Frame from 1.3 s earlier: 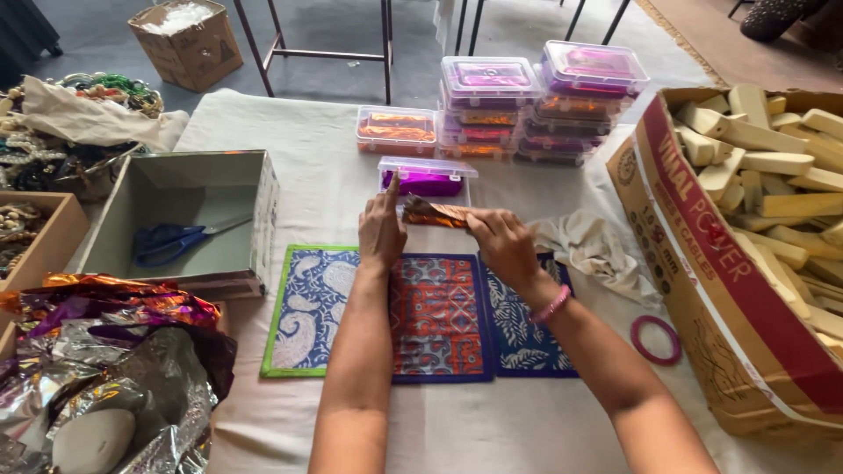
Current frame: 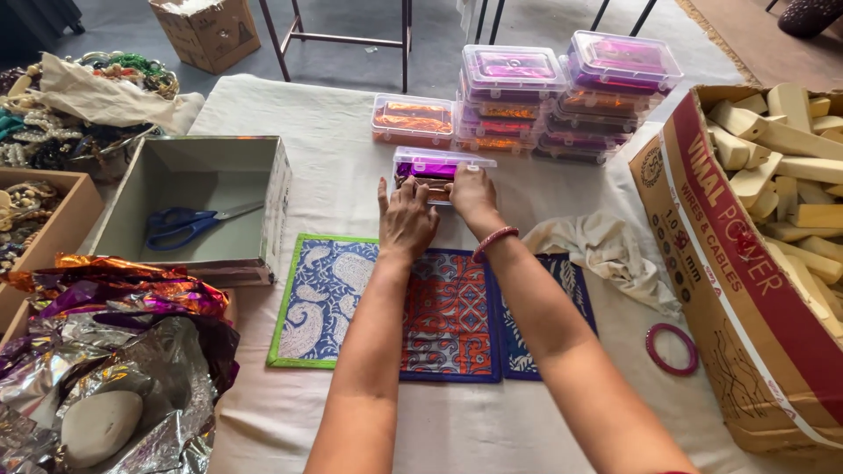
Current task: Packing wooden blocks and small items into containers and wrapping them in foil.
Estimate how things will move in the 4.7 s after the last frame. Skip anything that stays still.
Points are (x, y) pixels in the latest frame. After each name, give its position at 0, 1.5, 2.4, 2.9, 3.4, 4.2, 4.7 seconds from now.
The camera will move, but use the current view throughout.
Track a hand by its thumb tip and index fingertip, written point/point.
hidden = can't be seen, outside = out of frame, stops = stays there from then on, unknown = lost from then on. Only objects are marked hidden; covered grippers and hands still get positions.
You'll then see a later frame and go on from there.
clear plastic box with purple foil contents: (440, 172) (435, 174) (457, 100) (524, 54) (513, 50) (520, 45) (520, 45)
left hand: (434, 209)/(424, 187) (416, 193)/(408, 188) (426, 196)/(370, 155) (415, 189)/(387, 164) (415, 191)/(392, 167) (416, 194)/(396, 172) (399, 196)/(395, 189)
right hand: (447, 184)/(461, 175) (445, 206)/(460, 194) (483, 135)/(496, 114) (550, 67)/(554, 60) (542, 69)/(520, 52) (548, 85)/(521, 25) outside

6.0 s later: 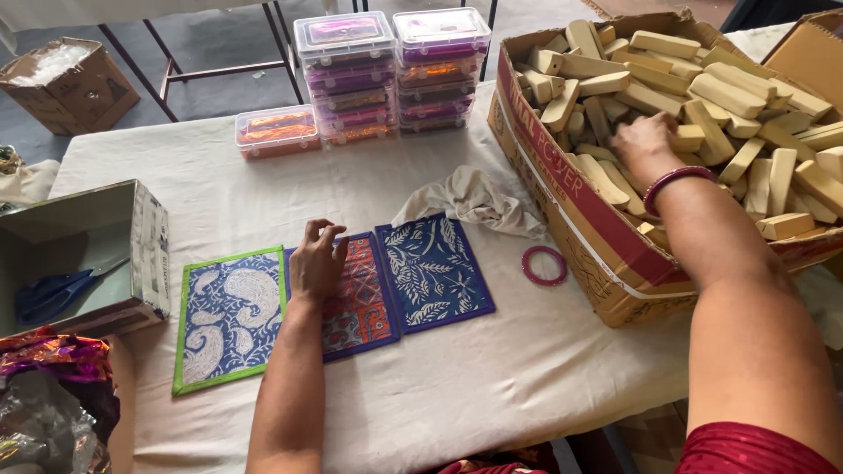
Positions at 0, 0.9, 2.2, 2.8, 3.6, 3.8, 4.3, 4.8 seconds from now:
white wiping cloth: (468, 200) (467, 186) (367, 238) (361, 228) (367, 244) (368, 254) (373, 265) (386, 231)
pale wooden block pair: hidden (358, 233) hidden (353, 274) (340, 242) (344, 240) (358, 240) (351, 252)
left hand: (346, 239)/(340, 229) (366, 231)/(366, 215) (293, 246)/(351, 219) (299, 243)/(344, 222) (323, 235)/(341, 220) (330, 239)/(340, 218) (342, 240)/(351, 225) (352, 241)/(360, 221)
right hand: (638, 155)/(630, 139) (431, 192)/(455, 159) (347, 287)/(332, 273) (354, 268)/(346, 252) (351, 285)/(334, 277) (356, 270)/(340, 260) (365, 271)/(350, 257) (372, 257)/(362, 238)

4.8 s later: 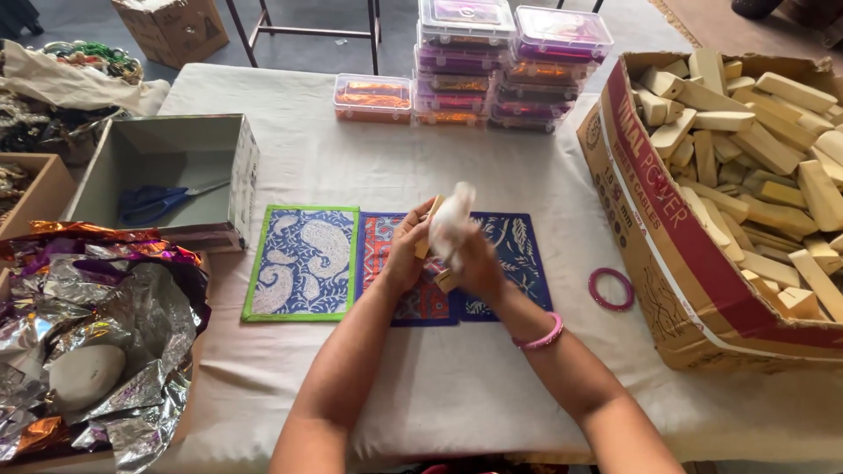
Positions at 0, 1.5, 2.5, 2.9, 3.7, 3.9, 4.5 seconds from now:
white wiping cloth: (452, 219) (440, 228) (448, 212) (425, 238) (467, 210) (477, 209) (461, 203)
pale wooden block pair: (428, 229) (435, 206) (423, 241) (426, 213) (451, 234) (449, 221) (436, 239)
left hand: (434, 218)/(442, 201) (423, 218)/(442, 210) (420, 214)/(441, 216) (409, 214)/(435, 210) (459, 237)/(462, 218) (452, 228)/(450, 204) (422, 212)/(450, 208)
right hand: (450, 238)/(448, 217) (432, 261)/(439, 239) (457, 221)/(458, 207) (445, 231)/(448, 229) (478, 215)/(478, 200) (484, 216)/(476, 201) (466, 224)/(464, 205)

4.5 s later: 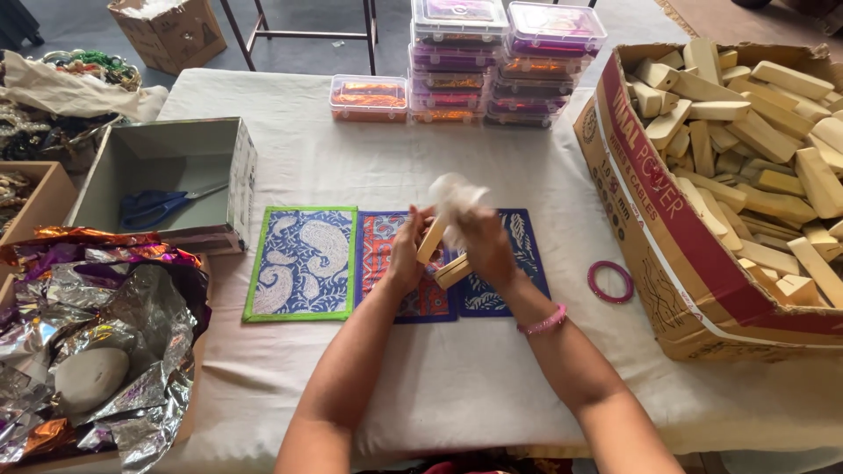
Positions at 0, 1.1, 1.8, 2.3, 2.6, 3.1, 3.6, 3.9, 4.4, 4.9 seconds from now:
white wiping cloth: (456, 200) (455, 202) (419, 253) (459, 208) (440, 237) (441, 216) (454, 193) (513, 199) (455, 216) (451, 220)
pale wooden block pair: (432, 237) (434, 238) (435, 215) (433, 235) (435, 239) (440, 247) (438, 230) (398, 248) stops
pale wooden block pair: (453, 271) (453, 271) (453, 271) (453, 271) (453, 271) (453, 271) (453, 271) (478, 256) (439, 246) (432, 247)
left hand: (417, 210)/(445, 206) (427, 221)/(444, 214) (430, 221)/(430, 198) (425, 213)/(443, 215) (430, 225)/(441, 214) (435, 223)/(443, 201) (434, 218)/(441, 200) (478, 268)/(471, 246) (444, 228)/(443, 208) (432, 219)/(442, 205)
right hand: (461, 221)/(459, 202) (450, 235)/(448, 216) (441, 254)/(438, 244) (471, 229)/(470, 208) (451, 248)/(452, 233) (458, 240)/(454, 225) (469, 222)/(467, 207) (512, 200)/(517, 192) (458, 235)/(465, 213) (446, 239)/(451, 226)

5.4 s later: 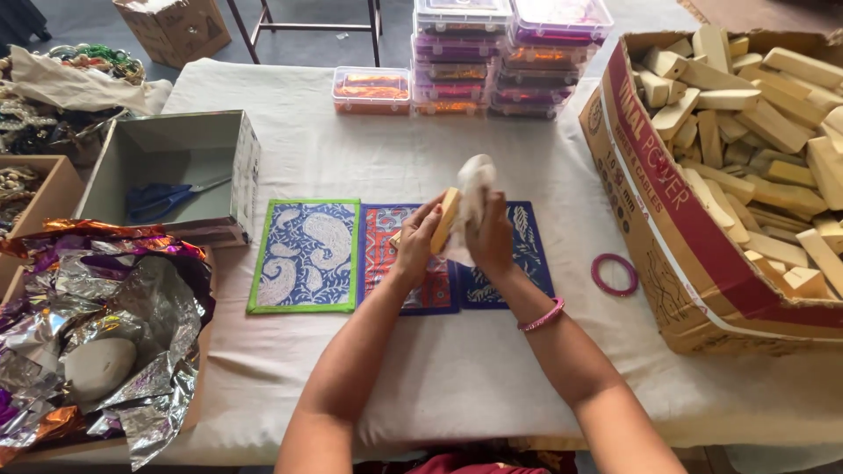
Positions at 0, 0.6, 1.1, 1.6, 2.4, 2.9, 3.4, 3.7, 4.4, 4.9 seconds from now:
white wiping cloth: (473, 195) (449, 223) (472, 203) (461, 199) (437, 239) (451, 218) (460, 208) (470, 204) (446, 231) (458, 224)
pale wooden block pair: (445, 219) (443, 204) (440, 214) (439, 226) (439, 208) (431, 238) (439, 234) (443, 225) (444, 206) (437, 225)
left hand: (439, 208)/(450, 197) (431, 208)/(444, 191) (432, 206)/(440, 186) (434, 213)/(446, 192) (426, 208)/(437, 188) (437, 210)/(451, 198) (416, 203)/(456, 204) (436, 208)/(454, 198) stops
right hand: (453, 220)/(468, 207) (436, 243)/(445, 224) (466, 217)/(469, 197) (449, 217)/(454, 203) (439, 253)/(429, 232) (441, 238)/(445, 221) (453, 229)/(450, 211) (461, 221)/(459, 207) (446, 243)/(442, 234) (449, 238)/(451, 229)

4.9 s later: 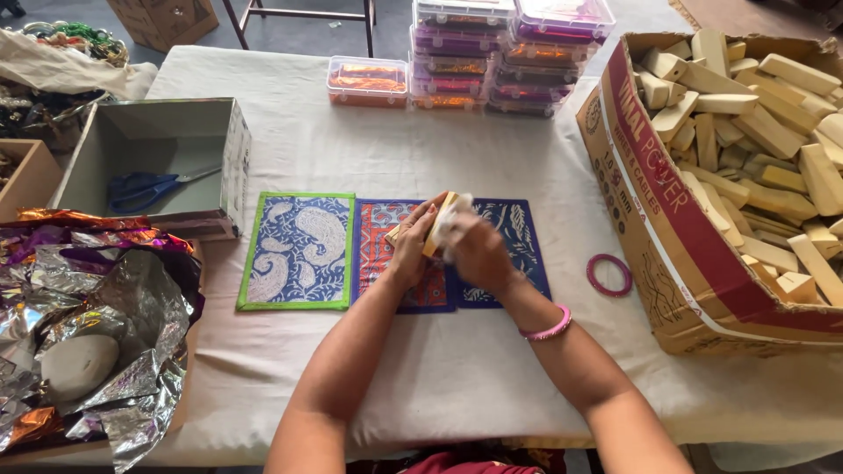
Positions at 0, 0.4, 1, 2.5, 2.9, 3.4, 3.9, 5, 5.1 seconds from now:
white wiping cloth: (456, 221) (447, 232) (465, 216) (481, 216) (492, 215) (469, 223) (457, 232) (457, 234) (468, 222)
pale wooden block pair: (395, 233) (395, 233) (395, 233) (395, 233) (430, 220) (454, 221) (451, 221) (464, 210) (459, 214)
pale wooden block pair: (440, 222) (448, 206) (444, 222) (461, 231) (442, 255) stops
left hand: (434, 210)/(448, 194) (436, 209)/(451, 205) (436, 215)/(449, 199) (451, 224)/(451, 222) (420, 231)/(411, 211) (442, 221)/(453, 206) (441, 220)/(451, 204) (439, 209)/(450, 196) (442, 212)/(453, 200)
right hand: (447, 235)/(449, 226) (446, 242)/(444, 233) (451, 227)/(454, 216) (471, 213)/(481, 202) (506, 204)/(512, 197) (449, 230)/(454, 220) (449, 235)/(450, 227) (452, 238)/(459, 227) (451, 230)/(459, 219)

